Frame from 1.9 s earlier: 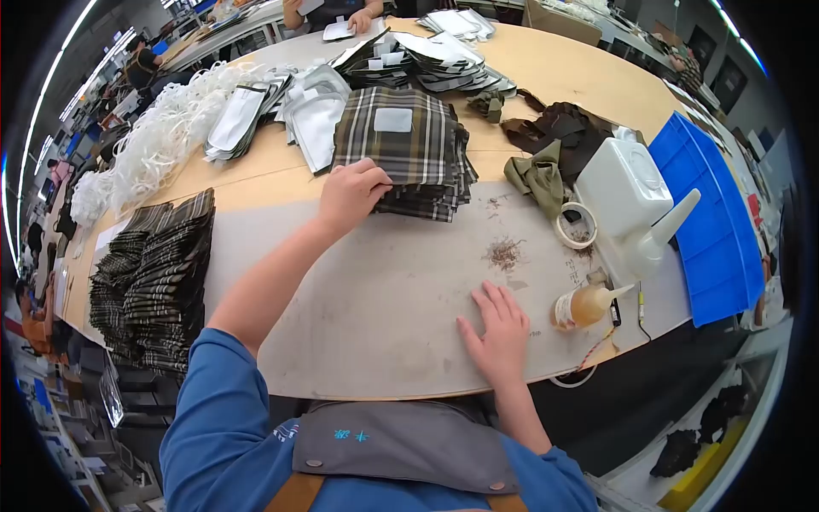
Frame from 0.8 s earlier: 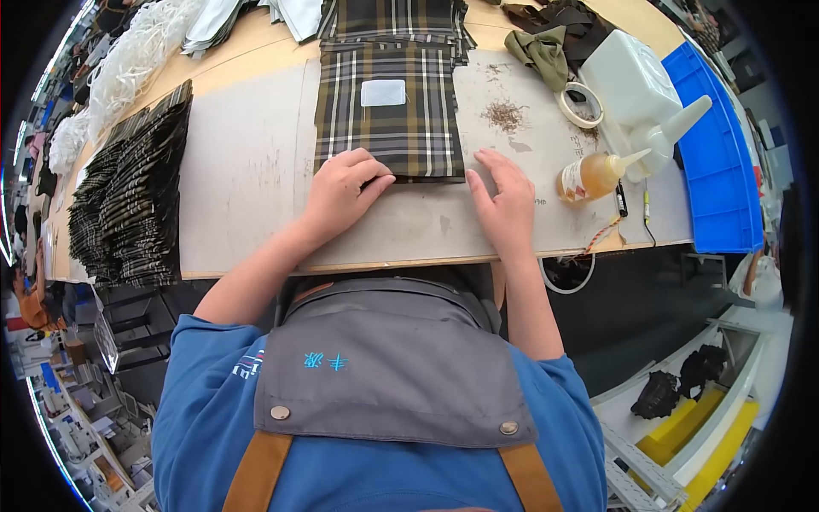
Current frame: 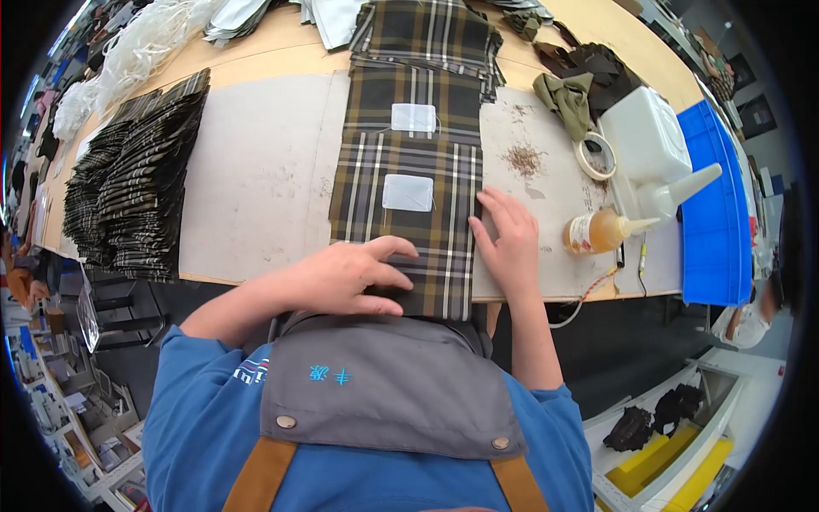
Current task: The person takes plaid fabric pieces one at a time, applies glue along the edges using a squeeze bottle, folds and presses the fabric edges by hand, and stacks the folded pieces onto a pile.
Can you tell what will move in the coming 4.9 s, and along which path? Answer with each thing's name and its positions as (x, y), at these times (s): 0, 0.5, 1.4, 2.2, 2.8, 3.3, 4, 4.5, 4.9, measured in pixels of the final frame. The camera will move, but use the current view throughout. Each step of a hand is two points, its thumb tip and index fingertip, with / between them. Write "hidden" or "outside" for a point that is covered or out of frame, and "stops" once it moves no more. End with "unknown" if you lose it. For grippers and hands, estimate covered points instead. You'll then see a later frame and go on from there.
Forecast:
plaid fabric piece with white label: (407, 223) (406, 224) (406, 224) (404, 194) (408, 191) stops
plaid fabric piece with white label: (413, 105) (418, 117) (388, 32) stops
squeeze bottle of amber glue: (598, 232) (598, 232) (598, 232) (598, 232) (614, 223) (634, 251) (642, 259) (646, 304) (631, 310)
olive green cloth rag: (566, 100) (566, 100) (566, 100) (566, 100) (566, 100) (577, 99) (587, 198) (558, 215) (547, 250)
left hand: (398, 310)/(402, 288) (392, 93)/(385, 68) (402, 109)/(406, 87) (426, 168)/(439, 124) (452, 222)/(483, 180) (576, 138)/(589, 116) (582, 203)/(581, 193) (560, 230)/(559, 207) (563, 261)/(559, 232)
right hand: (475, 221)/(484, 194) (472, 223)/(480, 197) (476, 222)/(481, 198) (556, 234)/(563, 207) (616, 239)/(611, 209) (638, 278)/(632, 221) (645, 278)/(639, 223) (645, 330)/(652, 254) (626, 335)/(634, 255)

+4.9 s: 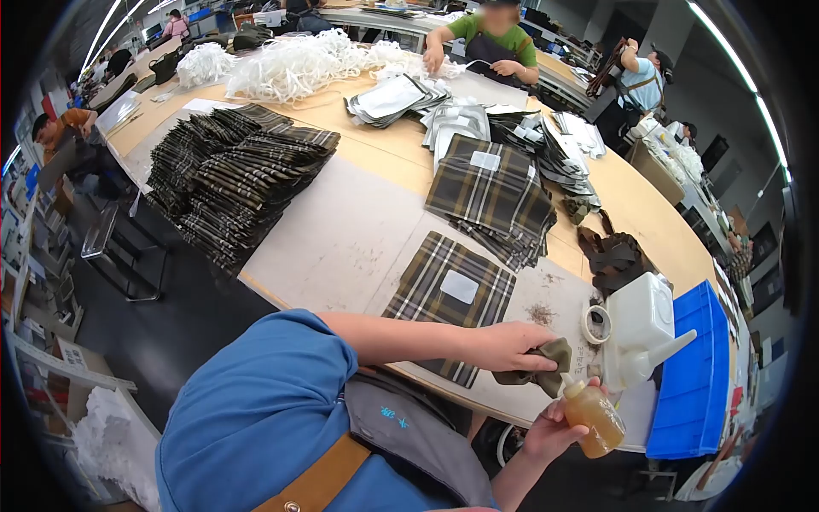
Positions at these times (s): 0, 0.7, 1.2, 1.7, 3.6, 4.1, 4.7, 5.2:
squeeze bottle of amber glue: (592, 417) (600, 397) (602, 379) (582, 363) (555, 315) (555, 319) (551, 322) (544, 332)
olive green cloth rag: (543, 364) (553, 293) (597, 267) (585, 279) stops
left hand: (552, 369)/(553, 356) (552, 284)/(551, 283) (589, 276)/(605, 264) (508, 310)/(521, 304) unknown
right hand: (586, 433)/(603, 387) (600, 418)/(593, 377) (602, 406)/(589, 371) (585, 389)/(575, 358) (562, 330)/(558, 320) (563, 334)/(560, 323) (560, 340)/(552, 326) (557, 353)/(539, 338)

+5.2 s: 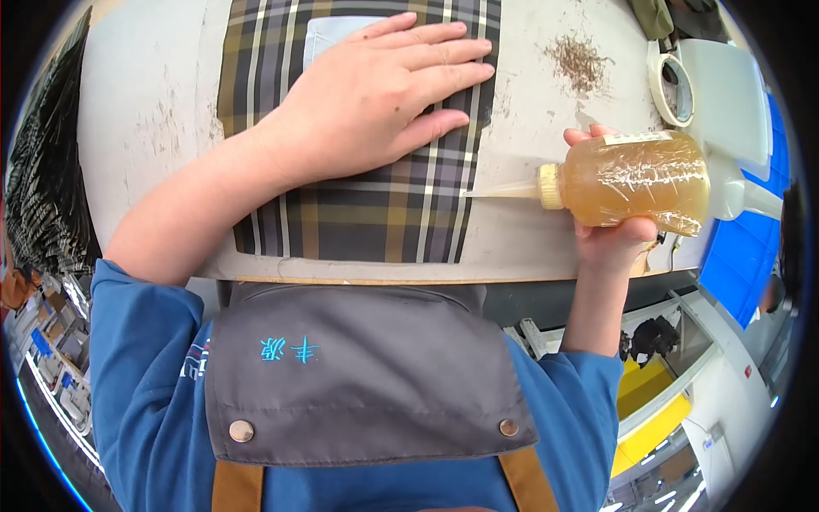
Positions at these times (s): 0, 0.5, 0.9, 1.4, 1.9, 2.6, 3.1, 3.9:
plaid fabric piece with white label: (354, 109) (356, 115) (356, 110) (356, 111) (356, 116) (346, 122) (303, 108) (279, 103)
squeeze bottle of amber glue: (631, 182) (605, 232) (660, 174) (640, 167) (617, 217) (674, 246) (436, 21) (303, 16)
left hand: (447, 110)/(490, 69) (456, 123)/(482, 65) (449, 111)/(489, 69) (448, 109)/(489, 70) (455, 119)/(483, 64) (398, 70)/(452, 42) (200, 67)/(231, 46) (206, 66)/(231, 48)
right hand: (651, 234)/(587, 122) (614, 322)/(571, 164) (694, 232)/(642, 112) (666, 209)/(617, 102) (633, 278)/(583, 149) (681, 329)/(666, 162) (414, 64)/outside (203, 65)/outside

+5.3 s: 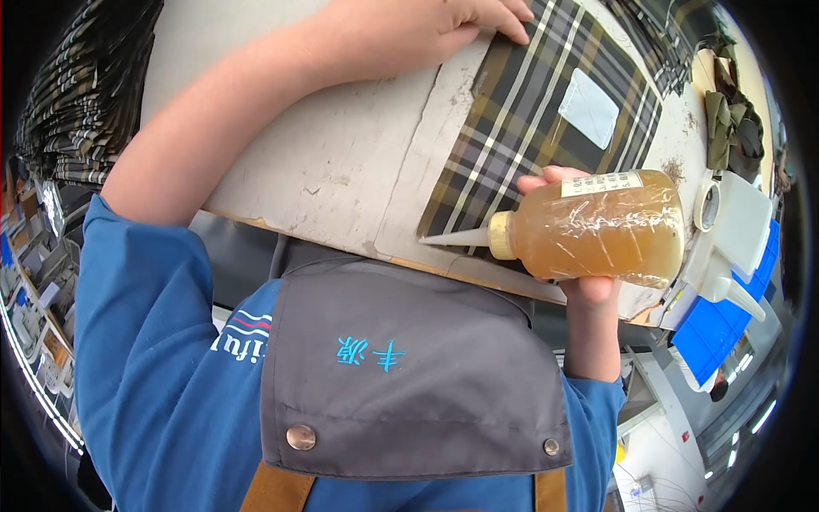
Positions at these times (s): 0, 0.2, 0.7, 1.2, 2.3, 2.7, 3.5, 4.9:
plaid fabric piece with white label: (550, 141) (551, 132) (549, 130) (549, 139) (555, 119) (593, 133) (570, 129) (547, 126)
squeeze bottle of amber glue: (595, 228) (658, 186) (645, 159) (596, 215) (668, 290) (668, 306) (657, 314) (594, 319)
left hand: (478, 28)/(509, 32) (482, 25)/(510, 32) (479, 29)/(512, 35) (478, 25)/(507, 30) (586, 16)/outside (594, 170)/(618, 176) (582, 205)/(609, 215) (527, 213)/(553, 210)
right hand: (601, 301)/(549, 154) (681, 237)/(613, 116) (664, 199)/(617, 101) (602, 277)/(554, 145) (670, 322)/(656, 234) (670, 329)/(660, 254) (650, 323)/(649, 263) (585, 356)/(564, 230)

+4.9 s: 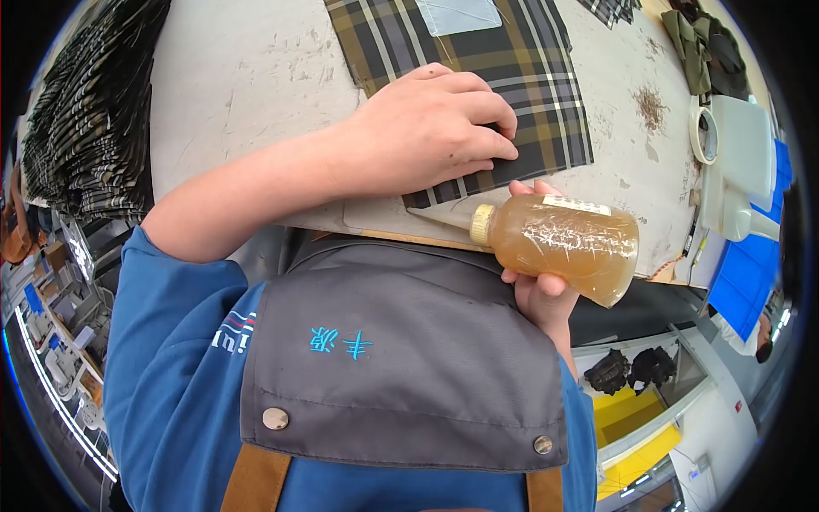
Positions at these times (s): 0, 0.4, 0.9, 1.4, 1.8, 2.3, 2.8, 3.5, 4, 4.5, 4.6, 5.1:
plaid fabric piece with white label: (473, 77) (481, 71) (479, 74) (480, 79) (472, 74) (457, 46) (468, 49) (445, 51) (489, 109) (515, 140) (511, 132) (496, 123)
squeeze bottle of amber glue: (561, 243) (656, 247) (661, 245) (629, 241) (581, 239) (639, 214) (698, 223) (686, 217) stops
left hand: (480, 163)/(505, 153) (491, 154)/(519, 151) (540, 145)/(565, 144) (504, 145)/(535, 140) (489, 147)/(516, 140) (498, 149)/(507, 137) (508, 153)/(510, 144) (460, 152)/(475, 137) (382, 207)/(385, 143) (416, 176)/(410, 144) (410, 159)/(405, 118) (404, 122)/(424, 90)
right hand: (561, 288)/(535, 178) (672, 272)/(647, 206) (670, 265)/(656, 205) (635, 261)/(616, 190) (579, 277)/(557, 175) (662, 241)/(615, 174) (685, 237)/(670, 181) (567, 168)/(588, 145) (591, 225)/(622, 224) (600, 194)/(620, 186) (595, 171)/(611, 169) (576, 151)/(589, 147)

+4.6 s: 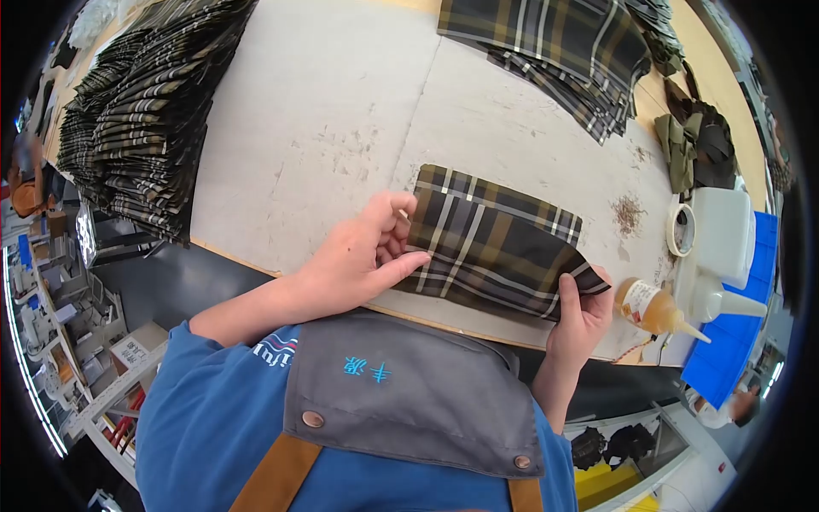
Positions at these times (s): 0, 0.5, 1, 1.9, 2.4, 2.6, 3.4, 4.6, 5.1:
left hand: (417, 258)/(418, 225) (418, 227)/(436, 206) (419, 227)/(442, 205) (413, 222)/(438, 202) (418, 223)/(440, 202) (423, 224)/(441, 205) (503, 297)/(552, 245) (428, 280)/(449, 226) (416, 299)/(447, 253)
right hand: (561, 277)/(575, 275) (551, 257)/(563, 254) (554, 260)/(573, 245) (559, 259)/(565, 239) (561, 258)/(563, 239) (558, 259)/(562, 240) (556, 262)/(566, 240) (566, 255)/(573, 232) (550, 253)/(573, 222)

